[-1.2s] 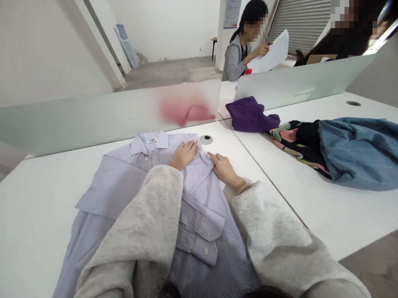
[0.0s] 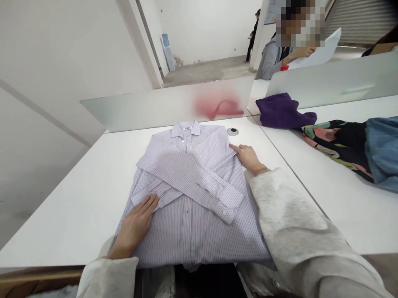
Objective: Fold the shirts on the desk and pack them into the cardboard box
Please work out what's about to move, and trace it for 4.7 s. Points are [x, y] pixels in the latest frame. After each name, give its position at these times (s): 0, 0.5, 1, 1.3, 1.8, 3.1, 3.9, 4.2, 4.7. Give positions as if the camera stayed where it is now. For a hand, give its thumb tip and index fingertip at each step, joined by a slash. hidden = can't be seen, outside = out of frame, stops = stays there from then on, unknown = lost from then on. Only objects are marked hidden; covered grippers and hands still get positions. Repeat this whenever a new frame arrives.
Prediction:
left hand: [148, 212]/[159, 199] [143, 232]/[145, 214] [149, 227]/[149, 208] [152, 226]/[148, 206] [120, 271]/[117, 267] [120, 284]/[126, 263] [138, 267]/[141, 256] [132, 274]/[136, 266] [123, 285]/[129, 276]
right hand: [237, 152]/[230, 145] [230, 149]/[227, 140] [219, 151]/[219, 142] [222, 146]/[221, 139] [291, 222]/[280, 220] [291, 271]/[297, 261] [245, 278]/[251, 251] [253, 264]/[273, 257] [258, 247]/[253, 236]

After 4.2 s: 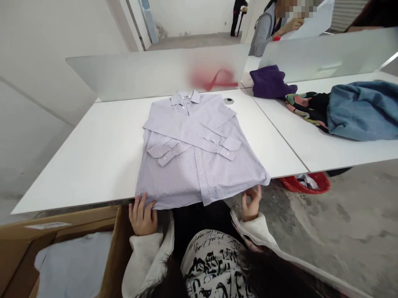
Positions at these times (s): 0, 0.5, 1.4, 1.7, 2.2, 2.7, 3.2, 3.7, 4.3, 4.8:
lavender striped button-up shirt: [194, 151] [195, 152] [196, 156] [198, 161] [207, 196] [205, 176] [189, 145] [191, 154] [193, 151] [194, 155]
left hand: [154, 206]/[156, 201] [149, 210]/[154, 204] [145, 209]/[154, 198] [144, 221]/[156, 209] [136, 283]/[155, 271] [129, 225]/[141, 208] [130, 105]/[135, 109] [158, 127]/[150, 131] [171, 116]/[174, 117] [174, 117]/[175, 121]
right hand: [244, 194]/[259, 185] [248, 183]/[245, 176] [252, 191]/[240, 181] [260, 198]/[245, 188] [303, 237]/[274, 228] [299, 186]/[285, 189] [230, 91]/[223, 99] [216, 112]/[213, 114] [201, 107]/[196, 105] [203, 113]/[195, 111]

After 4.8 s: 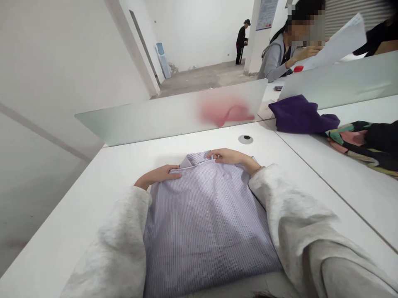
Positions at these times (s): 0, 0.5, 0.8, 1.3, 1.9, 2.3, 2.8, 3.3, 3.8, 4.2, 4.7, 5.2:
lavender striped button-up shirt: [208, 223] [210, 222] [205, 220] [209, 217] [209, 212] [209, 200] stops
left hand: [182, 175]/[183, 176] [181, 165]/[177, 168] [163, 177]/[160, 182] [161, 172]/[158, 175] [142, 174]/[142, 172] [192, 279]/[192, 240] [208, 219]/[210, 201] [177, 215]/[166, 201] [151, 231]/[137, 218] [211, 250]/[204, 225] [164, 251]/[160, 231] [199, 174]/[200, 164]
right hand: [217, 161]/[207, 159] [215, 159]/[208, 155] [232, 154]/[229, 151] [252, 153]/[254, 156] [253, 157]/[255, 159] [262, 145]/[257, 142] [209, 218]/[196, 202] [229, 209]/[226, 189] [254, 201]/[255, 182] [222, 252]/[213, 227] [272, 231]/[266, 208] [200, 173]/[194, 163]

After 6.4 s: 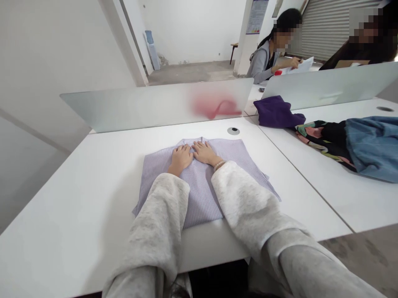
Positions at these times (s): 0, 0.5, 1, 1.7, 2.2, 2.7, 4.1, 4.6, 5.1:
lavender striped button-up shirt: [200, 180] [200, 180] [200, 180] [200, 180] [200, 180] [200, 180] [201, 181] [205, 185] [184, 179]
left hand: [190, 154]/[191, 149] [187, 152]/[186, 144] [181, 151]/[177, 144] [157, 152]/[150, 147] [158, 149]/[150, 139] [247, 210]/[240, 193] [265, 180]/[264, 176] [258, 168]/[262, 165] [159, 189]/[169, 179]
right hand: [194, 153]/[192, 147] [198, 148]/[198, 141] [207, 145]/[208, 137] [230, 141]/[231, 136] [230, 141]/[232, 135] unknown

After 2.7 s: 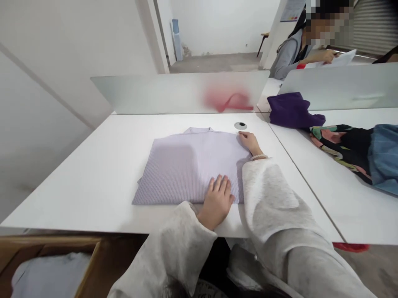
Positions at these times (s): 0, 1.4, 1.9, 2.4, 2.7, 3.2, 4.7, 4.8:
lavender striped button-up shirt: [196, 168] [200, 168] [200, 171] [181, 163] [180, 169] [178, 171] [175, 176] [175, 176]
left hand: [235, 198]/[231, 182] [257, 173]/[258, 170] [249, 159]/[256, 158] [152, 160]/[163, 155] [145, 196]/[141, 186] [142, 195]/[141, 202] [192, 196]/[187, 181] [193, 196]/[187, 181]

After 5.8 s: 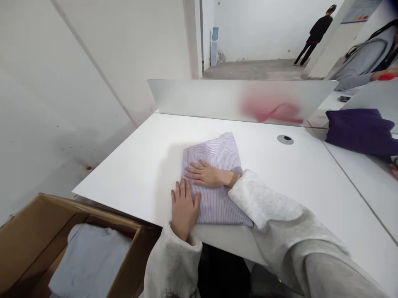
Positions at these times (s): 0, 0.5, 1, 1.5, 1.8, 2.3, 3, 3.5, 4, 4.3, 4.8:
lavender striped button-up shirt: [213, 181] [213, 181] [213, 181] [213, 181] [213, 181] [213, 181] [214, 185] [221, 211] [221, 194] [222, 194] [110, 193]
left hand: [196, 193]/[187, 181] [198, 191]/[189, 179] [219, 199]/[212, 182] unknown
right hand: [192, 181]/[184, 175] [199, 165]/[192, 157] [218, 147]/[218, 138] [226, 150]/[224, 138] [227, 212]/[215, 190] [234, 183]/[229, 168] [238, 182]/[236, 164] [243, 177]/[236, 179] [242, 159]/[237, 163] [234, 157]/[229, 154] [150, 147]/[144, 132]

